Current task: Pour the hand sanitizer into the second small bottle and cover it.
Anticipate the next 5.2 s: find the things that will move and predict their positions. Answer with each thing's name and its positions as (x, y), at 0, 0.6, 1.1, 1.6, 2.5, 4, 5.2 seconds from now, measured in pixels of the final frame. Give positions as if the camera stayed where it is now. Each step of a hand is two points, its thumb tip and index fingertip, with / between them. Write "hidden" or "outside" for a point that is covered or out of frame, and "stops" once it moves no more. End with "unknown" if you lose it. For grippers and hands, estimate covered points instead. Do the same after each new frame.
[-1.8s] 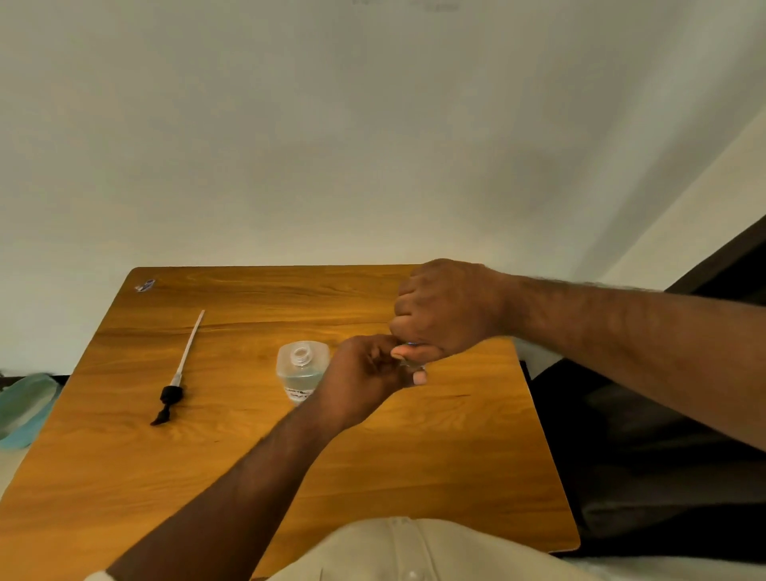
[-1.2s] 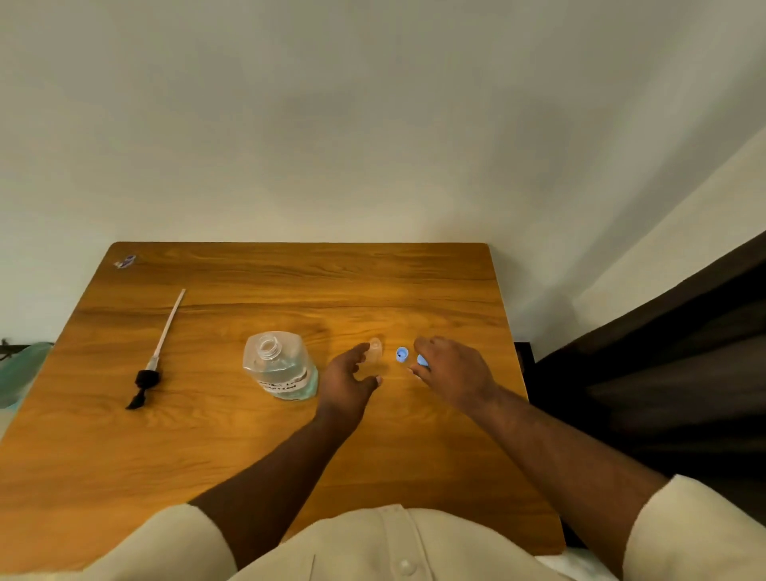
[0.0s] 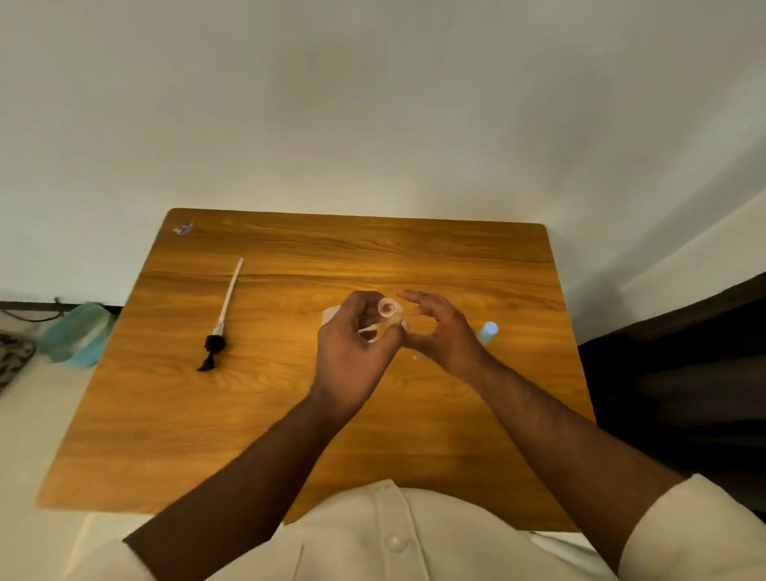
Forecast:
large clear hand sanitizer bottle: (330, 316) (340, 334) (311, 255) (312, 208) (311, 179) (319, 163) (313, 150)
small clear bottle: (388, 314) (250, 330) (237, 325) (229, 314) (233, 306) (247, 303) (232, 290)
left hand: (402, 323)/(389, 304) (258, 350)/(249, 319) (249, 343)/(237, 292) (241, 337)/(228, 275) (240, 333)/(234, 265) (254, 330)/(246, 259) (249, 319)/(229, 249)
right hand: (393, 338)/(398, 292) (306, 353)/(328, 298) (281, 301)/(268, 228) (288, 274)/(246, 202) (287, 250)/(236, 181) (296, 237)/(245, 171) (291, 222)/(238, 158)

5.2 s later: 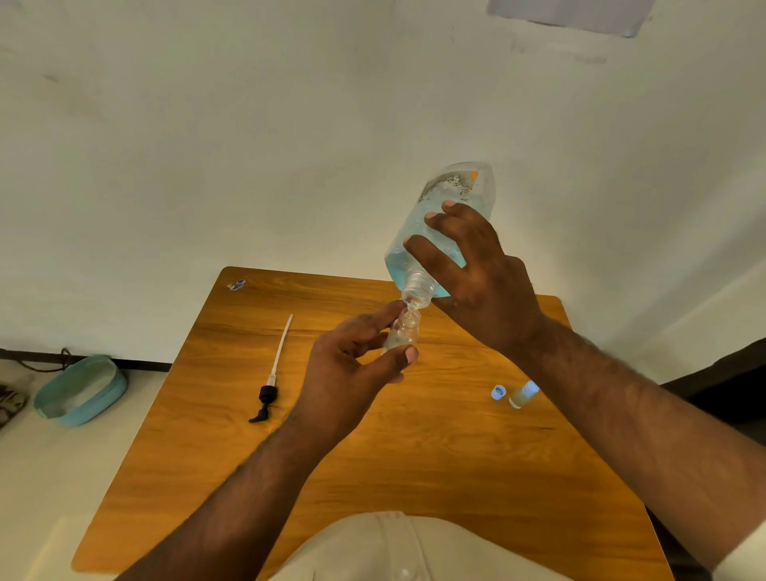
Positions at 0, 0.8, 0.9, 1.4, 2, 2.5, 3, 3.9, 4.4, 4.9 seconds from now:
large clear hand sanitizer bottle: (438, 230) (435, 220) (435, 221) (439, 220) (437, 221) (442, 222) (446, 223) (422, 353) (425, 387) (452, 391)
small clear bottle: (403, 329) (403, 321) (403, 322) (405, 322) (404, 318) (408, 320) (410, 323) (416, 340) (425, 352) (463, 364)
small blue bottle cap: (499, 393) (499, 393) (499, 393) (499, 393) (499, 393) (499, 393) (499, 393) (499, 393) (499, 393) (523, 388)
left hand: (415, 352)/(404, 298) (414, 343)/(404, 290) (414, 344)/(404, 291) (417, 344)/(406, 289) (413, 340)/(402, 289) (417, 341)/(405, 290) (419, 345)/(410, 291) (420, 357)/(408, 321) (429, 365)/(424, 337) (472, 377)/(461, 353)
right hand: (425, 282)/(414, 234) (422, 275)/(412, 223) (421, 276)/(412, 225) (425, 274)/(414, 223) (423, 272)/(417, 220) (427, 274)/(419, 223) (432, 274)/(423, 224) (398, 373)/(412, 323) (395, 403)/(407, 353) (487, 407)/(483, 381)

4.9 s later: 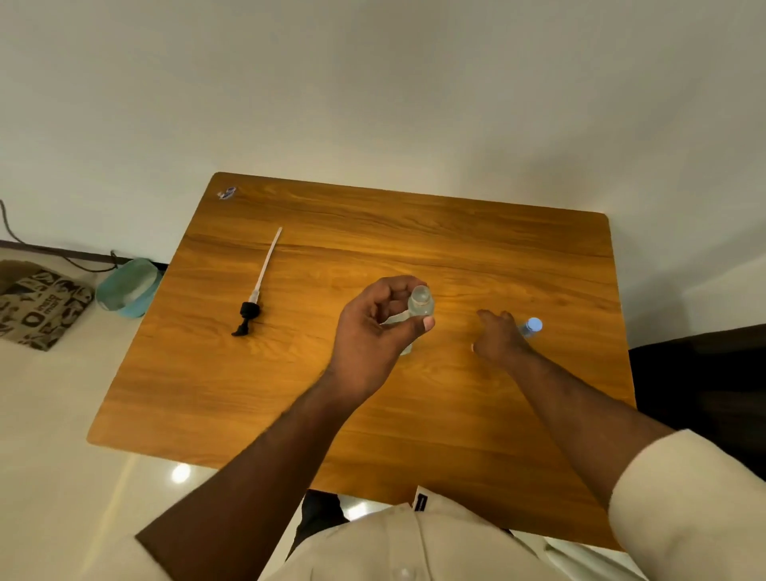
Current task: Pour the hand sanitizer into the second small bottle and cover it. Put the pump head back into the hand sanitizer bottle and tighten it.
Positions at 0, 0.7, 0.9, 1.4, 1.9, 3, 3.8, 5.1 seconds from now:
small clear bottle: (420, 304) (463, 335) (488, 334) (504, 330) (523, 340) (508, 337) (489, 344) (484, 342)
small blue bottle cap: (500, 329) (537, 328) (546, 320) (527, 324) (543, 339) (524, 330) hidden (494, 336)
left hand: (429, 321)/(421, 291) (480, 357)/(471, 323) (507, 360)/(497, 322) (523, 356)/(523, 311) (541, 363)/(528, 278) (508, 362)/(476, 296) (429, 393)/(412, 351) (199, 373)/(198, 351)
right hand: (478, 343)/(480, 314) (528, 335)/(518, 323) (542, 341)/(542, 307) (519, 343)/(512, 315) (522, 328)/(561, 322) (509, 340)/(518, 322) (492, 355)/(484, 332) (240, 335)/(223, 335)

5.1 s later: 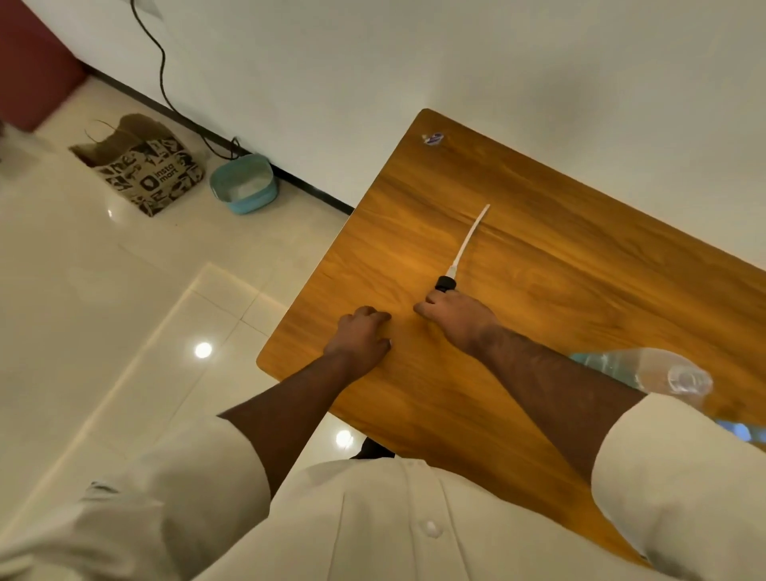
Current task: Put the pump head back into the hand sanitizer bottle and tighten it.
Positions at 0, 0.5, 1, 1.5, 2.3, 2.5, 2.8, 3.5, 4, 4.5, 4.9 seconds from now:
black pump head with white tube: (448, 279) outside outside outside outside outside outside outside outside outside outside
left hand: (391, 337)/(387, 310) (525, 317)/(532, 284) (683, 392)/(694, 339) (683, 398)/(702, 350) (670, 407)/(674, 349) (665, 405)/(672, 350) (674, 411)/(675, 347) (677, 411)/(682, 344) (680, 413)/(683, 345) (693, 415)/(685, 345) (697, 421)/(679, 356)
right hand: (442, 313)/(419, 304) (725, 289)/(722, 226) outside outside (723, 393)/(701, 328) (711, 388)/(709, 312) (698, 404)/outside (694, 408)/(716, 363) (690, 411)/(700, 373) (686, 384)/(699, 373) (719, 411)/(713, 353)

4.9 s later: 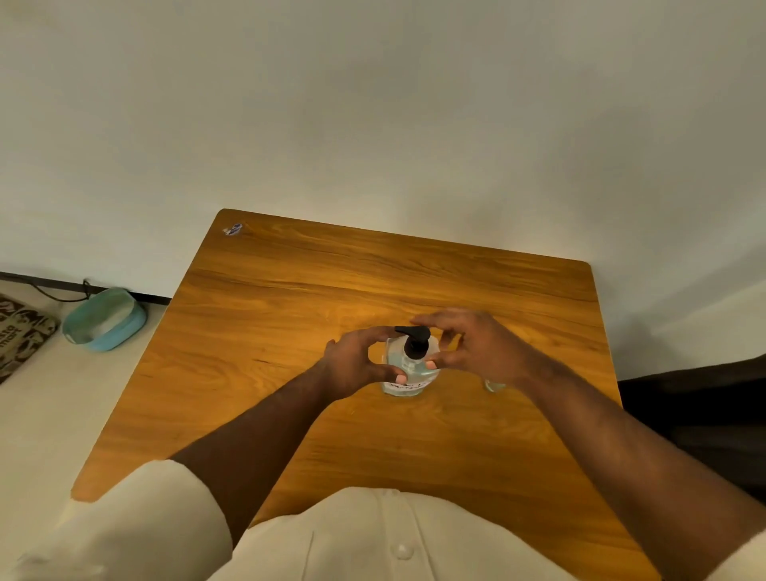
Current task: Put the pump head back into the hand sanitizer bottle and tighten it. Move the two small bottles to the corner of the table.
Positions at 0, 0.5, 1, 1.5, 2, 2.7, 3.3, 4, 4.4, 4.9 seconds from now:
large clear hand sanitizer bottle: (410, 368) (409, 367) (408, 371) (413, 368) (412, 367) (415, 367) (411, 371) (258, 233) (255, 220) (248, 217)
black pump head with white tube: (416, 345) (417, 344) (419, 341) (424, 345) (425, 349) (428, 342) (428, 352) (233, 184) (226, 159) (220, 163)
left hand: (415, 377)/(411, 334) (415, 377)/(414, 326) (406, 382)/(407, 335) (411, 377)/(411, 335) (408, 379)/(411, 334) (422, 383)/(419, 337) (426, 389)/(407, 328) (237, 228)/(230, 193) (231, 206)/(227, 181) (267, 277)/(238, 256)
right hand: (422, 363)/(410, 323) (402, 365)/(432, 342) (387, 353)/(369, 302) (403, 370)/(387, 296) (398, 369)/(411, 288) (410, 344)/(424, 347) (404, 350)/(429, 360) (213, 185)/(241, 192) (199, 167)/(227, 170) (303, 259)/(330, 257)

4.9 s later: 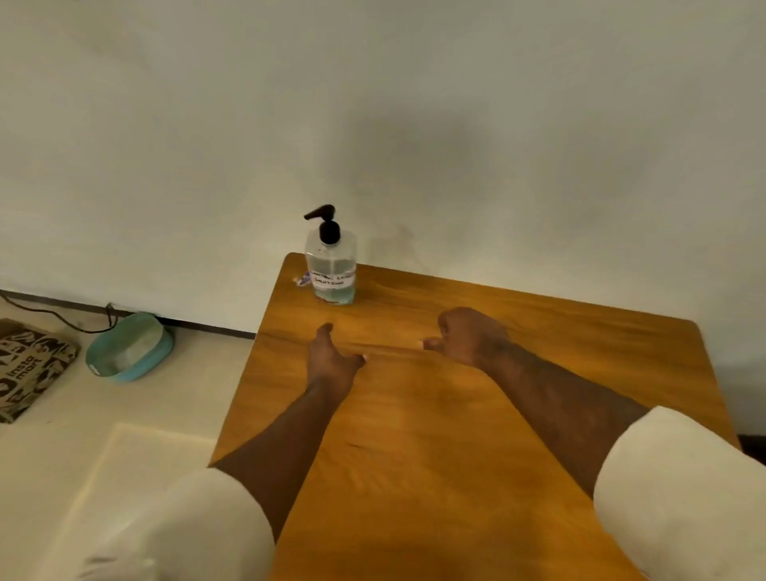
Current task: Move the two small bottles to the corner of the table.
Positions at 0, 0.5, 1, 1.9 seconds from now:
left hand: (369, 356)/(330, 325) (593, 492)/(559, 419) (662, 519)/(650, 463) (680, 330)/(684, 326)
right hand: (419, 342)/(445, 337) (670, 452)/(680, 439) (693, 493)/(668, 469) (712, 336)/(703, 328)

